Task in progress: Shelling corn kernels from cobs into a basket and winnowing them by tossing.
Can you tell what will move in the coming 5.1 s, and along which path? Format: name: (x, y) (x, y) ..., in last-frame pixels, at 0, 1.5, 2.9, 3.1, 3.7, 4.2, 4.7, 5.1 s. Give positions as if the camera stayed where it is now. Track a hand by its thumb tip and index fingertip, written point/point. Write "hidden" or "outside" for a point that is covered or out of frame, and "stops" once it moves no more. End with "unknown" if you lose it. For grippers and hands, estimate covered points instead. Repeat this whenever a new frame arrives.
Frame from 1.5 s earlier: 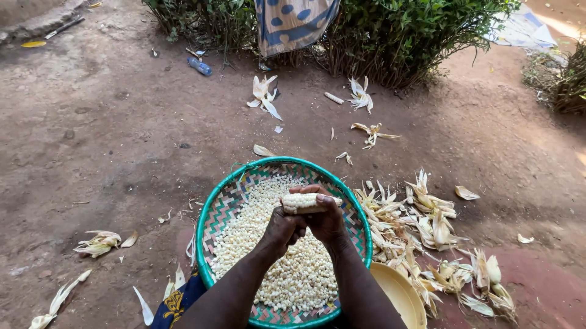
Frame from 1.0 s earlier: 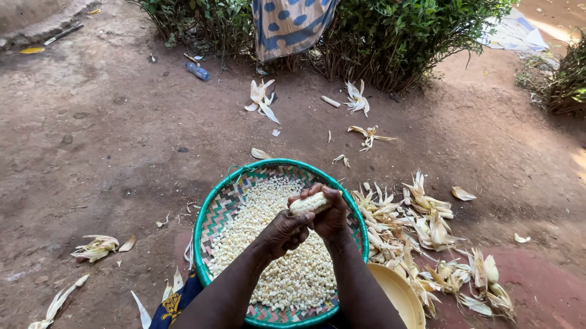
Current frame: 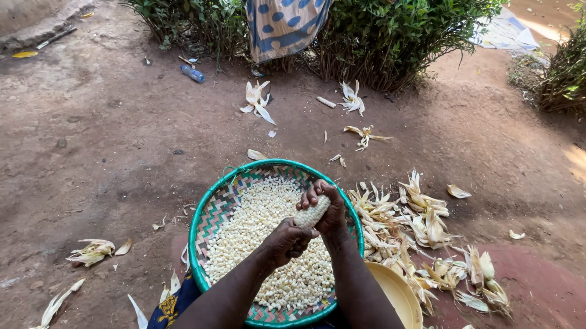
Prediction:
white corn cob with kernels: (311, 213) (300, 205) (293, 200) (291, 204) (290, 204) (282, 204) (283, 199) (280, 205)
left hand: (315, 232)/(308, 235) (302, 227)/(305, 222) (285, 202)/(296, 209) (293, 212)/(297, 215) (294, 208)/(292, 214) (289, 203)/(291, 214) (292, 209)/(295, 216) (298, 216)/(291, 221)
right hand: (326, 185)/(321, 192) (322, 184)/(316, 190) (315, 184)/(301, 189) (312, 187)/(302, 194) (311, 189)/(300, 194) (305, 191)/(288, 193) (306, 190)/(286, 192) (304, 193)/(284, 198)

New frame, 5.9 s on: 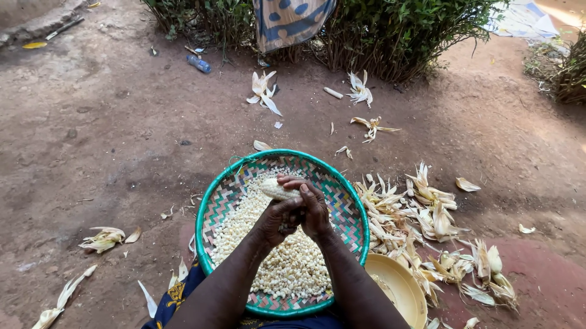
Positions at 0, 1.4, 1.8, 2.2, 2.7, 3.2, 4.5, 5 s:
white corn cob with kernels: (283, 190) (300, 188) (303, 190) (309, 189) stops
left hand: (301, 193)/(301, 201) (296, 186)/(300, 199) (308, 199)/(303, 204) (304, 196)/(306, 203) (307, 196)/(302, 204) (296, 189)/(302, 200) (289, 194)/(301, 193) (288, 192)/(301, 191)
right hand: (302, 183)/(283, 186) (317, 175)/(307, 176) (313, 178)/(305, 180) (318, 177)/(311, 178) (321, 176)/(312, 178) (324, 175)/(314, 173) (317, 177)/(312, 176) (322, 178)/(316, 177)

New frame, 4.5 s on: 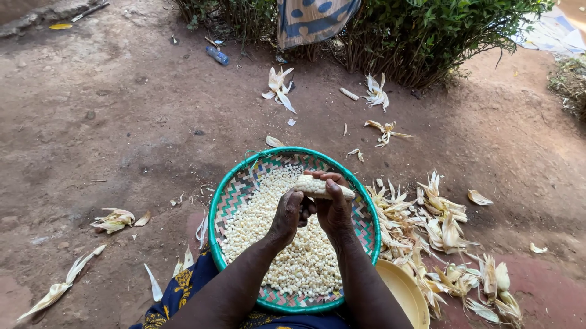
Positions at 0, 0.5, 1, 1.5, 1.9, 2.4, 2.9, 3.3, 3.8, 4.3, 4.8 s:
right hand: (330, 180)/(325, 178) (334, 181)/(328, 179) (334, 182)/(329, 180) (329, 184)/(325, 181) (327, 185)/(323, 182) (322, 187)/(320, 184) (325, 186)/(322, 183) (322, 185)/(319, 184) (323, 184)/(320, 183) (314, 187)/(313, 185) (323, 183)/(320, 181)

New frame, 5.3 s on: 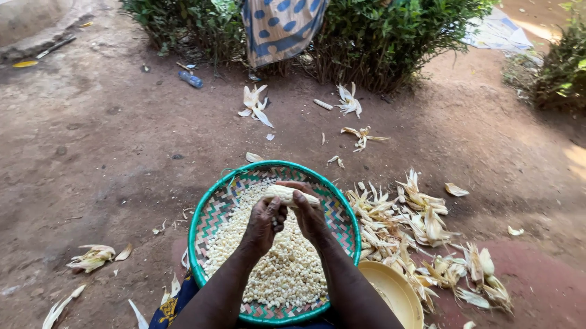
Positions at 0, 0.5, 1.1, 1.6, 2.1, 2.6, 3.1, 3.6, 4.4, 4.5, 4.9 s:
white corn cob with kernels: (289, 196) (288, 200) (294, 195) (287, 198) (287, 188) (282, 188) (282, 187) (280, 188) (277, 188) (275, 190) (276, 193)
left hand: (277, 196)/(280, 200) (274, 200)/(281, 208) (285, 194)/(288, 211) (288, 210)/(289, 218) (292, 198)/(294, 206) (293, 195)/(290, 205) (290, 197)/(291, 205) (294, 198)/(291, 209) (286, 193)/(292, 207) (288, 194)/(291, 208) (295, 207)/(289, 211)
right hand: (295, 191)/(284, 182) (297, 189)/(284, 184) (301, 186)/(289, 180) (299, 189)/(288, 187) (305, 179)/(288, 178) (307, 177)/(285, 177) (303, 180)/(284, 178) (311, 180)/(283, 179) (296, 187)/(277, 176) (292, 190)/(274, 178) (301, 185)/(277, 187)

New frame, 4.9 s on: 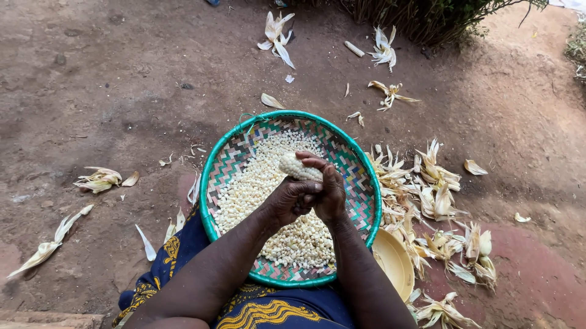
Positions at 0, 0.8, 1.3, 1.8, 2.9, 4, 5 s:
left hand: (320, 186)/(312, 189) (315, 172)/(315, 184) (307, 175)/(313, 183) (306, 175)/(313, 182) (304, 172)/(310, 181) (304, 176)/(315, 182) (307, 179)/(311, 182)
right hand: (332, 165)/(303, 161) (328, 167)/(315, 152) (323, 170)/(310, 155) (325, 171)/(311, 157) (330, 169)/(316, 155) stops

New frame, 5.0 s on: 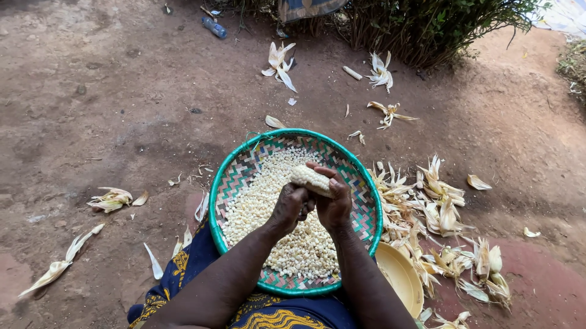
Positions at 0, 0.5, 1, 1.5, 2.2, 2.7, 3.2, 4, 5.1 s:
white corn cob with kernels: (312, 180) (314, 179) (314, 181) (316, 182) (324, 185) (329, 187) (331, 189) (327, 187) (326, 188)
left hand: (309, 191)/(313, 194) (307, 190)/(318, 192) (307, 193)/(316, 193) (303, 187)/(315, 192) (317, 200)/(318, 203) (318, 191)/(317, 208) (322, 205)/(318, 211) (322, 198)/(319, 209) (313, 190)/(318, 198)
right hand: (333, 181)/(318, 169) (332, 182)/(318, 169) (334, 182)/(319, 169) (334, 184)/(319, 172) (346, 180)/(330, 173) (348, 180)/(333, 174) (350, 178)/(336, 175) (343, 172)/(338, 175) (350, 174)/(344, 175)

